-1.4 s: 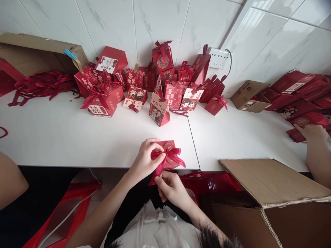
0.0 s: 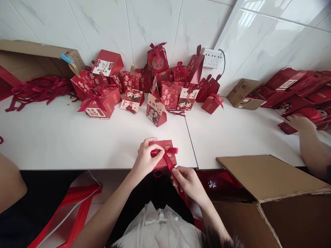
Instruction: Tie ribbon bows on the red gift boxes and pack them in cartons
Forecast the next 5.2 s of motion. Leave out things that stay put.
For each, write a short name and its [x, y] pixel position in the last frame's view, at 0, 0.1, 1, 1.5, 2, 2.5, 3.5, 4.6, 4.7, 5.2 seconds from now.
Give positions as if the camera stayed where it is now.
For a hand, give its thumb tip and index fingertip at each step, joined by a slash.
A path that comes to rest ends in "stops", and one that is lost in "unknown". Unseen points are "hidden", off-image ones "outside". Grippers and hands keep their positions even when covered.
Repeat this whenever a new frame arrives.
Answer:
red gift box with ribbon bow and cord handle: [163, 155] [163, 156] [162, 156] [163, 155] [177, 152] [197, 161] [245, 185] outside outside outside
left hand: [162, 150]/[163, 152] [162, 150]/[163, 152] [151, 149]/[144, 159] [152, 150]/[150, 153] [181, 173]/[185, 176] [174, 152]/[170, 157] [184, 164]/[198, 162] outside outside [288, 210]/[279, 216]
right hand: [172, 168]/[172, 181] [173, 168]/[172, 181] [174, 146]/[179, 156] [170, 176]/[173, 139] [173, 169]/[202, 142] [188, 177]/[227, 153] [224, 193]/[291, 202] [260, 247]/outside outside unknown

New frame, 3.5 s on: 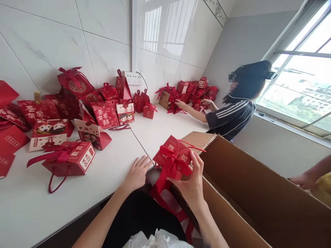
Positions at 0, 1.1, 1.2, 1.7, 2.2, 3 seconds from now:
red gift box with ribbon bow and cord handle: [174, 158] [197, 176] [201, 178] [224, 186] [259, 178] [203, 166]
left hand: [143, 173]/[154, 163] [195, 201]/[208, 203] [200, 202]/[211, 205] [196, 159]/[195, 165] [208, 175]/[206, 179] [208, 177]/[205, 180]
right hand: [169, 173]/[190, 153] [192, 190]/[219, 176] [195, 191]/[223, 178] [219, 199]/[255, 188] [290, 188]/[254, 179] [199, 172]/[206, 163]

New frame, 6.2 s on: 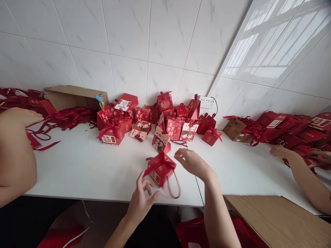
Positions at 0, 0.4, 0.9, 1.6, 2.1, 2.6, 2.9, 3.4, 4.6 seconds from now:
red gift box with ribbon bow and cord handle: [161, 169] [166, 171] [169, 174] [170, 175] [170, 175] [171, 176] [171, 176] [172, 176] [195, 176]
left hand: [155, 188]/[143, 169] [156, 166]/[150, 166] [169, 164]/[169, 162] [163, 159]/[161, 158] [165, 162]/[160, 170] [163, 165]/[159, 173] [164, 165]/[160, 172] [165, 178]/[159, 185] [193, 188]/[196, 191]
right hand: [174, 154]/[176, 157] [177, 172]/[178, 174] [180, 177]/[185, 188] [194, 164]/[190, 179] [180, 164]/[183, 173] [182, 168]/[184, 176] [185, 168]/[186, 175] [174, 189]/[180, 161] [190, 197]/[220, 169]

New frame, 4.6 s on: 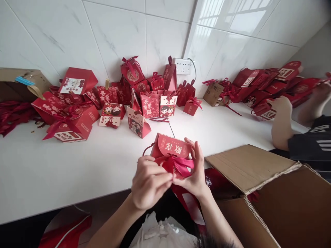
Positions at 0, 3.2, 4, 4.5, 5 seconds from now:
red gift box with ribbon bow and cord handle: [172, 156] [273, 188] [273, 180] [296, 194] [293, 197]
left hand: [169, 171]/[171, 175] [308, 221]/outside outside [261, 165]/[246, 158] [278, 181]/[272, 182]
right hand: [169, 179]/[197, 143] [302, 192]/[273, 183] [316, 189]/[280, 180] [282, 213]/outside [277, 216]/[325, 191]

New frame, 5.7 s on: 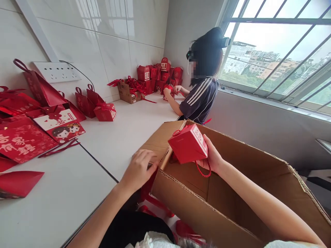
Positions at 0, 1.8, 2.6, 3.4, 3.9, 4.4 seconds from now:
red gift box with ribbon bow and cord handle: [188, 144] [194, 160] hidden hidden hidden [166, 177]
red gift box with satin ribbon bow: [105, 112] [105, 112] [105, 112] [99, 116] [101, 126] [43, 203]
left hand: [155, 161]/[158, 157] [170, 183]/[170, 175] [169, 175]/[172, 173] [108, 169]/[113, 165] [103, 165]/[103, 159] [34, 210]/[26, 191]
right hand: [199, 137]/[190, 142] [197, 161]/[194, 164] unknown

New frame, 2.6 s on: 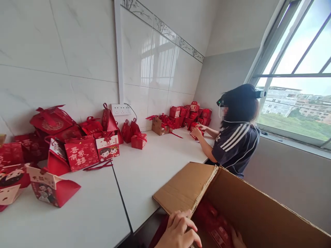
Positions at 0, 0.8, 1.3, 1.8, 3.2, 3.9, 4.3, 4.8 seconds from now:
red gift box with satin ribbon bow: [139, 141] [135, 143] [134, 152] [77, 221] stops
left hand: [195, 245]/[199, 244] [128, 202]/[135, 199] [126, 196]/[129, 188] [68, 225]/[71, 200] [67, 218]/[54, 235] [70, 211]/[69, 217] [68, 213]/[67, 223] [62, 216]/[66, 223]

